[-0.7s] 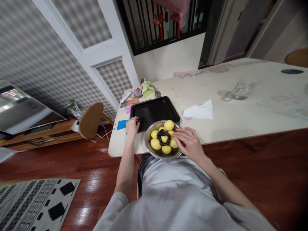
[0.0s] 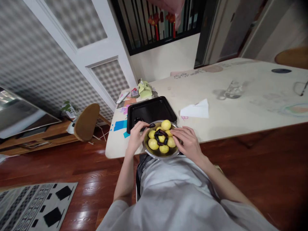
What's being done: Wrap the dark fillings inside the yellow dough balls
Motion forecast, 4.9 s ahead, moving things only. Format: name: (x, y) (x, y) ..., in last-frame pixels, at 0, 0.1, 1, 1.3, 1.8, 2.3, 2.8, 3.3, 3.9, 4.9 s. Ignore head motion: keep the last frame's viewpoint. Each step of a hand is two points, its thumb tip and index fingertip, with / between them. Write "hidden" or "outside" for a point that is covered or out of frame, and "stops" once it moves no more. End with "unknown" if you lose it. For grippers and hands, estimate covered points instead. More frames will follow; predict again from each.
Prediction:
dark oblong filling piece: (151, 125) (158, 132) (162, 132) hidden hidden hidden hidden hidden hidden hidden
dark oblong filling piece: (136, 119) (136, 119) (136, 119) (136, 119) (137, 119) (136, 122) (153, 138) (155, 138) hidden hidden
left hand: (149, 128)/(150, 128) (155, 133)/(156, 133) (158, 137)/(160, 136) (137, 122)/(140, 119) (137, 121)/(139, 119) (139, 121)/(139, 120) (155, 138)/(156, 137) (156, 139)/(158, 138) (162, 142)/(165, 143) (143, 122)/(145, 120)

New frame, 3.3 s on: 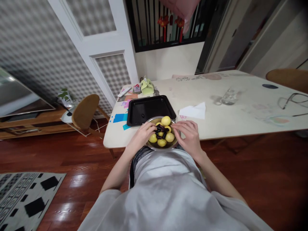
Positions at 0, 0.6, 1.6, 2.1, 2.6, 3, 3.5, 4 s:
dark oblong filling piece: (143, 116) (143, 116) (143, 114) (163, 131) hidden hidden hidden hidden
left hand: (156, 132)/(157, 132) (161, 136)/(164, 137) (143, 116)/(145, 115) (162, 134)/(164, 133) (163, 138)/(163, 134) (165, 136)/(161, 135) (165, 137)/(160, 133) (164, 139)/(162, 133)

